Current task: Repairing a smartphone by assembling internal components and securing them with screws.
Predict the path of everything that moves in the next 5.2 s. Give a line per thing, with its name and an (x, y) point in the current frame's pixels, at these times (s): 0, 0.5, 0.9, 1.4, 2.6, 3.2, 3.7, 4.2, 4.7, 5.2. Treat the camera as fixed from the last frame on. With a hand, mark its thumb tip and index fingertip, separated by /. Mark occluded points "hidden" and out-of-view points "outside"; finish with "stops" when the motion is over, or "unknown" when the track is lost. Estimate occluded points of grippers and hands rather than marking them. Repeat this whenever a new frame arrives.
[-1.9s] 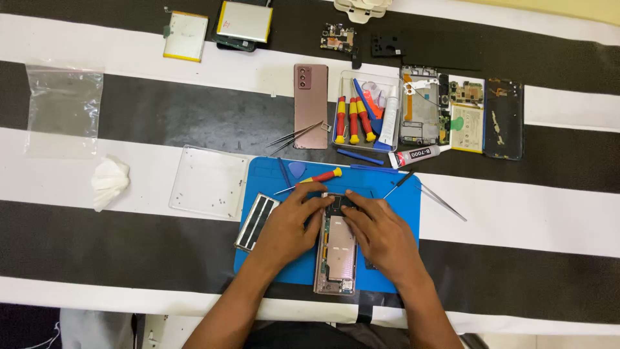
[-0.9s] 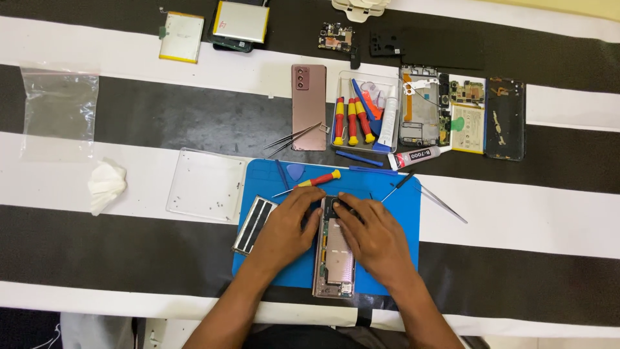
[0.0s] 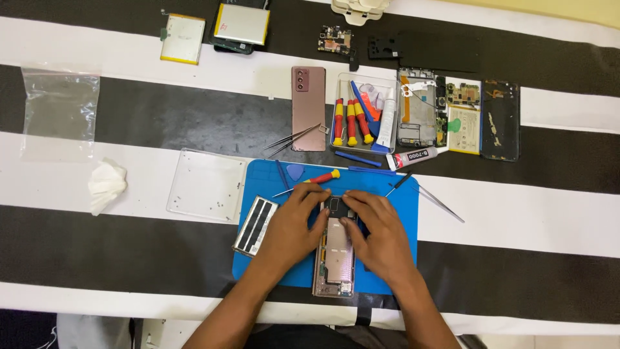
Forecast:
small black plastic connector cover: hidden hidden (388, 239) (388, 239) (381, 244) hidden hidden (380, 242) (380, 242) (337, 227)
left hand: (328, 208)/(331, 194) (332, 203)/(332, 195) (318, 211)/(322, 192) (308, 233)/(315, 220) (310, 235)/(318, 219) (337, 233)/(340, 210) (333, 231)/(341, 210) (323, 234)/(335, 211) (301, 221)/(312, 210) (303, 222)/(315, 214)
right hand: (343, 219)/(342, 198) (347, 223)/(343, 200) (411, 244)/(409, 228) (405, 246)/(403, 231) (385, 248)/(384, 236) (351, 221)/(349, 202) (354, 220)/(352, 198) (391, 243)/(395, 233) (384, 250)/(383, 246) (344, 231)/(338, 222)

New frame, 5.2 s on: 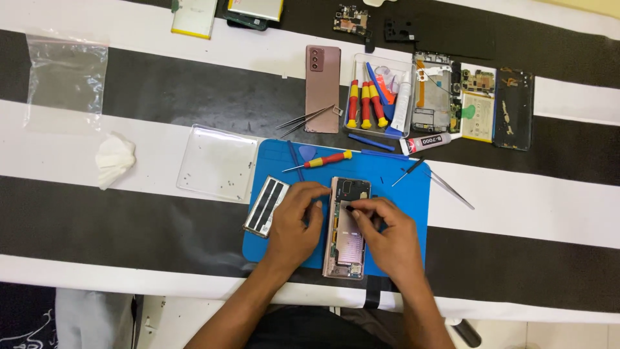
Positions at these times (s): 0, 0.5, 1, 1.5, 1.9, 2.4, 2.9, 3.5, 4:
small black plastic connector cover: (350, 208) (345, 216) (341, 238) (340, 220) (340, 216) (343, 219) (344, 224) (340, 207) (337, 206)
left hand: (316, 202)/(330, 194) (338, 222)/(338, 220) (337, 239)/(336, 237) (335, 223)/(336, 224) (336, 218)/(343, 205) (339, 223)/(339, 215) (341, 230)/(341, 220) (320, 202)/(323, 195) (321, 202)/(326, 194)
right hand: (357, 212)/(351, 203) (351, 223)/(353, 214) (345, 248)/(349, 240) (341, 233)/(344, 226) (342, 226)/(345, 222) (349, 229)/(351, 216) (351, 231)/(351, 221) (344, 210)/(340, 206) (344, 208)/(339, 204)

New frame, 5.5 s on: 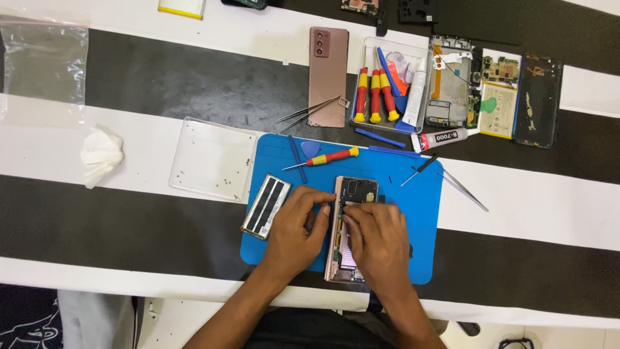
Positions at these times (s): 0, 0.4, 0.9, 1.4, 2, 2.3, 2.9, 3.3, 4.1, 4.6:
small black plastic connector cover: (342, 211) (343, 212) (344, 210) (347, 212) (345, 219) (345, 218) (346, 219) (347, 223) (347, 228) (341, 221)
left hand: (327, 207)/(334, 198) (327, 208)/(334, 199) (326, 208)/(333, 199) (330, 211)/(337, 200) (340, 223)/(339, 218) (341, 224)/(342, 218) (340, 224)/(340, 224) (343, 228)/(341, 230) (343, 235)/(341, 233) (337, 225)/(334, 231)
right hand: (346, 218)/(347, 208) (344, 219)/(348, 210) (347, 216)/(348, 206) (349, 216)/(356, 216) (349, 227)/(351, 216) (350, 224)/(356, 209) (351, 225)/(356, 209) (351, 227)/(354, 214) (352, 232)/(355, 218) (345, 233)/(346, 219)

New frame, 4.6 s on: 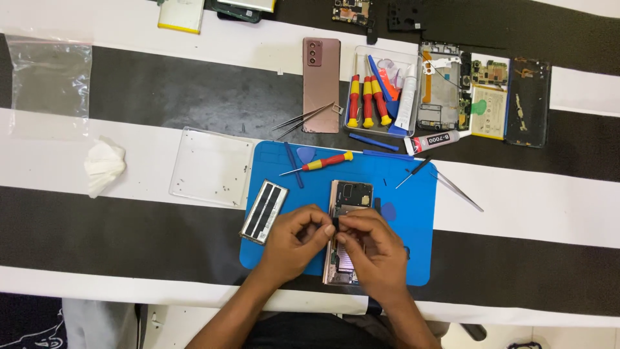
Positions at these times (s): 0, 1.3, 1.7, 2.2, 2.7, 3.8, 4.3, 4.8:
left hand: (332, 227)/(330, 234) (324, 212)/(329, 196) (325, 212)/(330, 196) (325, 212)/(331, 196) (325, 213)/(331, 198) (324, 214)/(331, 201) (337, 223)/(335, 216) (334, 219)/(334, 223)
right hand: (340, 236)/(341, 221) (339, 224)/(337, 216) (339, 223)/(339, 217) (340, 221)/(337, 213) (338, 223)/(337, 215) (342, 221)/(342, 211) (346, 228)/(351, 213) (341, 226)/(344, 212)

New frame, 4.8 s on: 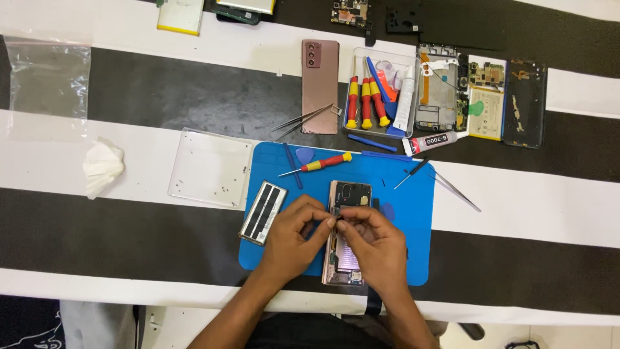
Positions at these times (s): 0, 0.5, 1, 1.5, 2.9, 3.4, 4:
small black plastic connector cover: (337, 218) (336, 218) (344, 216) (341, 214) (349, 232) (341, 222) (339, 217)
left hand: (333, 220)/(333, 223) (333, 220)/(333, 223) (320, 211)/(327, 210) (314, 209)/(323, 200) (329, 221)/(334, 213) (329, 219)/(336, 207) (325, 213)/(330, 204)
right hand: (340, 226)/(343, 213) (338, 229)/(339, 214) (346, 225)/(345, 208) (345, 222)/(344, 208) (349, 242)/(354, 241) (340, 230)/(343, 227) (342, 225)/(343, 221)

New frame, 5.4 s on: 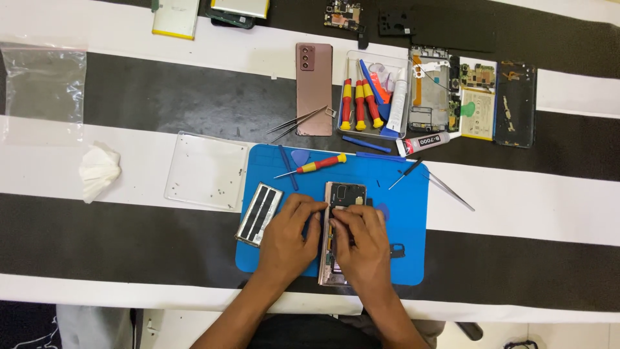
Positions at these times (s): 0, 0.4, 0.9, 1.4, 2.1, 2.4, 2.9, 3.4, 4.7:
left hand: (316, 214)/(324, 203) (313, 220)/(324, 214) (313, 220)/(324, 209) (313, 227)/(332, 215) stops
right hand: (336, 220)/(335, 210) (343, 219)/(336, 214) (348, 218)/(344, 209) (352, 215)/(336, 201) (347, 213)/(340, 201) (346, 212)/(340, 200) (354, 222)/(348, 214) (341, 229)/(339, 217) (339, 227)/(336, 217)

